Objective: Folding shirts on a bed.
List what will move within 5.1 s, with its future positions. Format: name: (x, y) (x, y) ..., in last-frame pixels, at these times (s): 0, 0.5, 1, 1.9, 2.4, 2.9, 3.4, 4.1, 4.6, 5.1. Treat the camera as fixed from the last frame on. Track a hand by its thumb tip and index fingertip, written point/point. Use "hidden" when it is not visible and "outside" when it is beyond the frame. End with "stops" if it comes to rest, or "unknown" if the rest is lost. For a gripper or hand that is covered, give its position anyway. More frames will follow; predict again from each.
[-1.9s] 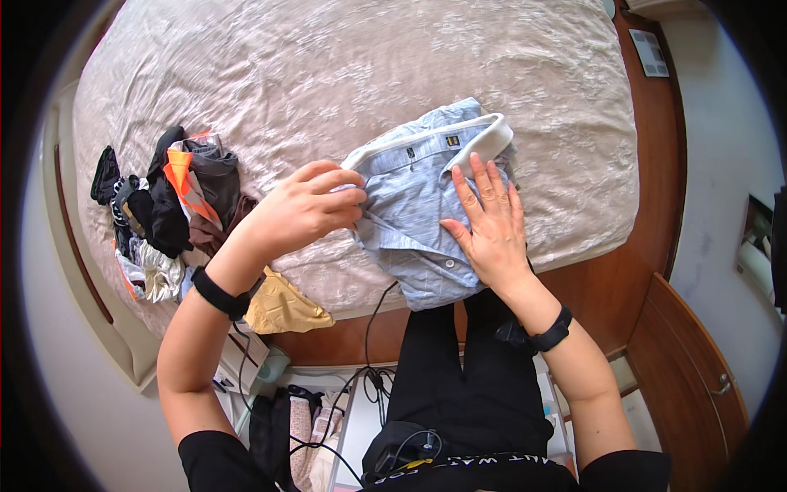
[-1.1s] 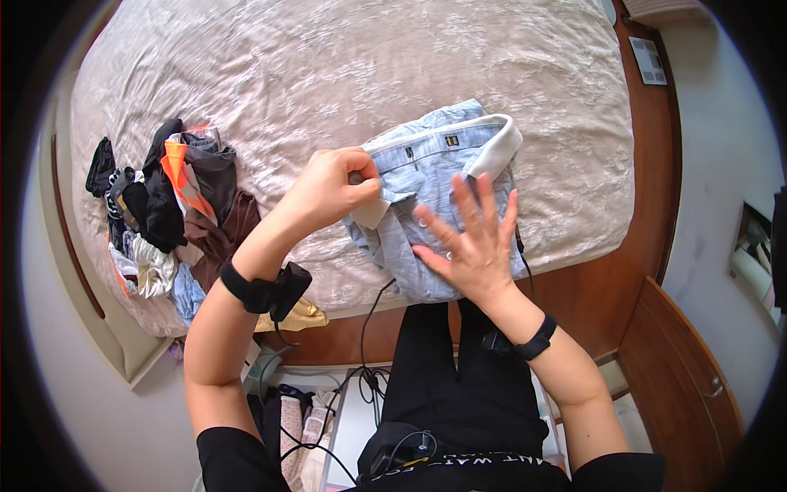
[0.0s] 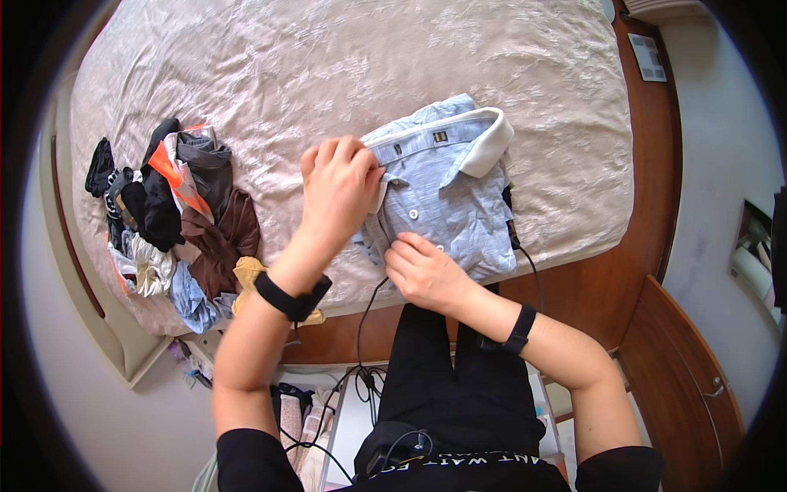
light blue polo shirt with white collar: (438, 194) (428, 194) (418, 197) (357, 248) (357, 248) (407, 226) (453, 206) (417, 219) (420, 210) (426, 209)
blue striped button-up shirt: (193, 299) (193, 299) (193, 299) (193, 299) (193, 299) (193, 299) (194, 285) (253, 227) stops
left hand: (377, 168)/(370, 166) (423, 180)/(403, 136) (445, 192)/(419, 158) (330, 261)/(308, 225) (245, 261)/(222, 251) (221, 290)/(193, 296) (197, 297)/(188, 289) (371, 231)/(341, 209) (391, 246)/(345, 238) (472, 287)/(456, 254)
right hand: (399, 276)/(394, 264) (441, 271)/(438, 225) (445, 192)/(441, 154) (434, 254)/(448, 212) (300, 312)/(266, 285) (424, 232)/(432, 195) (488, 229)/(515, 200) (474, 209)/(507, 174) (466, 190)/(490, 165) (511, 211)/(518, 192)

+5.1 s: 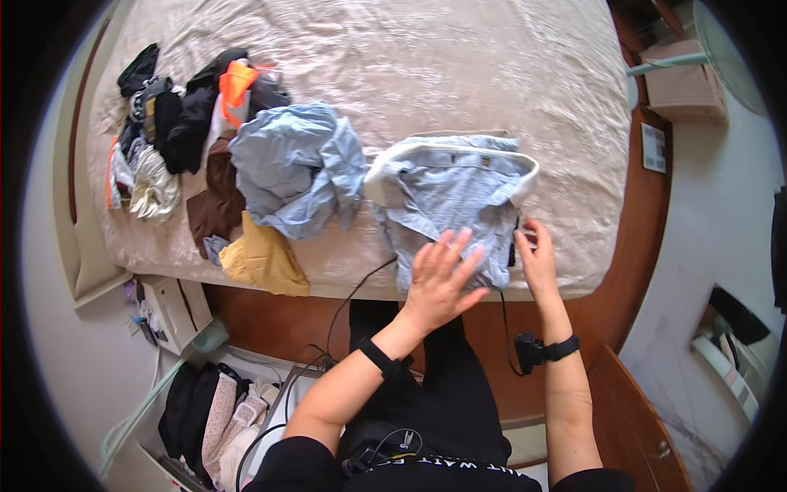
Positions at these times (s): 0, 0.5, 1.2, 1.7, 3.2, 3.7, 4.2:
blue striped button-up shirt: (296, 167) (296, 167) (296, 167) (208, 173) (138, 227) (169, 411) outside
left hand: (472, 287)/(471, 249) (475, 266)/(493, 231) (347, 240)/(321, 218) (223, 221)/(222, 200) (150, 298)/(168, 258) (81, 359)/(65, 317) (186, 474)/(149, 451)
right hand: (515, 234)/(523, 221) (463, 363)/(453, 360) (477, 308)/(475, 303) (323, 258)/(352, 195) unknown

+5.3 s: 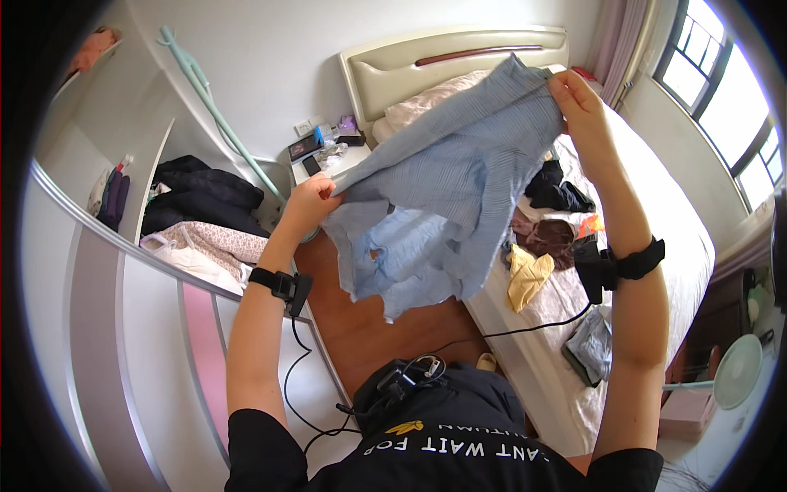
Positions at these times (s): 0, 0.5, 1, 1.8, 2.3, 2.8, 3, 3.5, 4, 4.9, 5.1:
blue striped button-up shirt: (443, 184) (429, 249) (459, 237) (435, 229) (425, 233) (452, 236) (507, 223) (554, 218) (539, 218) (539, 205) (545, 204)
left hand: (341, 199)/(331, 199) (451, 175)/(435, 180) (399, 215)/(395, 207) (374, 204)/(392, 179) (344, 176)/(347, 171) (404, 146)/(410, 136) (498, 133)/(505, 128) (577, 201)/(580, 180) (517, 265)/(526, 261) (492, 179)/(493, 172) (486, 181)/(492, 183)
right hand: (550, 82)/(542, 90) (445, 204)/(448, 147) (527, 169)/(526, 158) (525, 184)/(519, 171) (513, 208)/(509, 206) (521, 256)/(512, 237) (565, 251)/(560, 233) (606, 244)/(605, 253) (552, 285)/(549, 290) (574, 236)/(578, 232) (573, 238)/(578, 235)

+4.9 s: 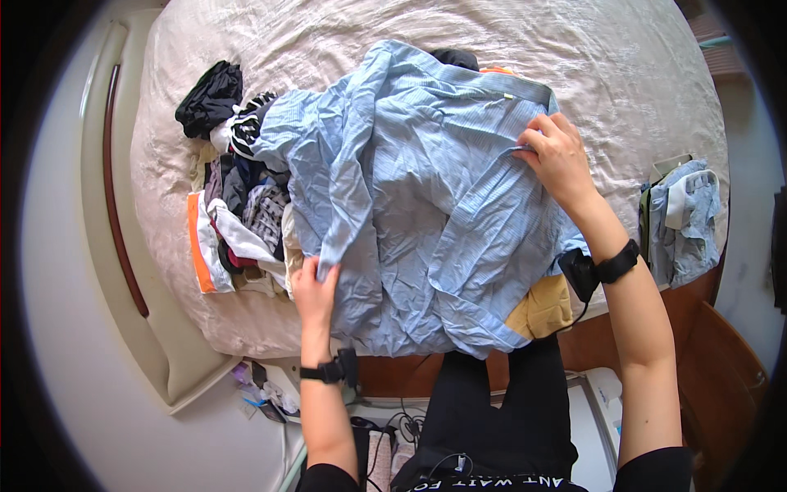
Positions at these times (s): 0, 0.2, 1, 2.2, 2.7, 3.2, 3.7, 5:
blue striped button-up shirt: (418, 203) (424, 198) (453, 194) stops
left hand: (334, 271)/(319, 261) (350, 329)/(357, 326) (429, 156)/(423, 145) (461, 228)/(459, 222) (441, 202)/(436, 197) (449, 211)/(447, 207) (454, 209)/(451, 207) (459, 206)/(457, 205)
right hand: (523, 156)/(523, 141) (527, 162)/(530, 150) (528, 197)/(528, 174) (467, 211)/(474, 211) (466, 216)/(473, 214) (467, 214)/(470, 208) stops

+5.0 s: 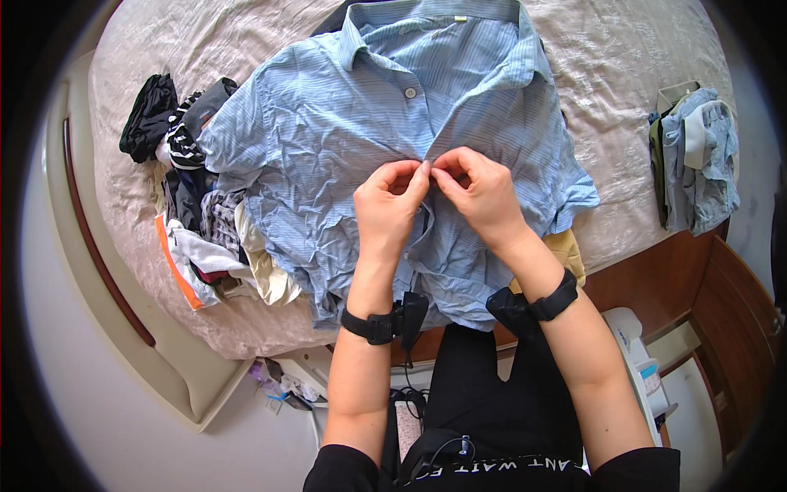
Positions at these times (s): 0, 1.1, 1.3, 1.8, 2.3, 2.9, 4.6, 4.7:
left hand: (423, 167)/(422, 165) (400, 171)/(395, 168) (414, 219)/(409, 202) (416, 206)/(409, 197) (412, 219)/(408, 216) (416, 221)/(412, 218) (425, 218)/(416, 212) (426, 218)/(416, 211)
right hand: (439, 172)/(443, 166) (444, 172)/(445, 174) (423, 222)/(442, 210) (437, 218)/(443, 212) (430, 217)/(431, 212) (434, 215)/(429, 212) (438, 209)/(439, 211) (438, 209)/(437, 213)

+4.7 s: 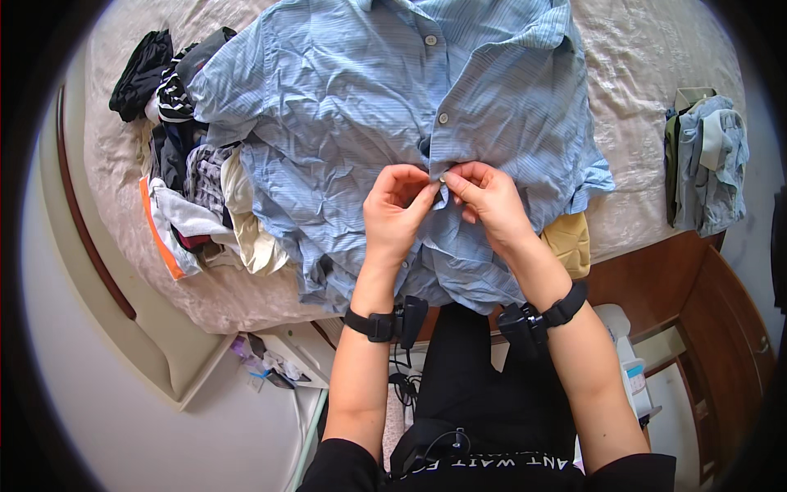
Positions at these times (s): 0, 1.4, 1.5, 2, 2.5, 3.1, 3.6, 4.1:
left hand: (434, 185)/(423, 177) (415, 238)/(412, 238) (421, 240)/(416, 239) (420, 242)/(415, 242) (418, 243)/(415, 242) (418, 235)/(421, 234) (416, 232)/(421, 230) (427, 229)/(427, 226)
right hand: (447, 177)/(446, 182) (439, 237)/(439, 230) (438, 239)/(438, 232) (436, 248)/(433, 236) (439, 241)/(433, 234) (433, 243)/(434, 237) (437, 239)/(437, 232) (444, 224)/(442, 220)

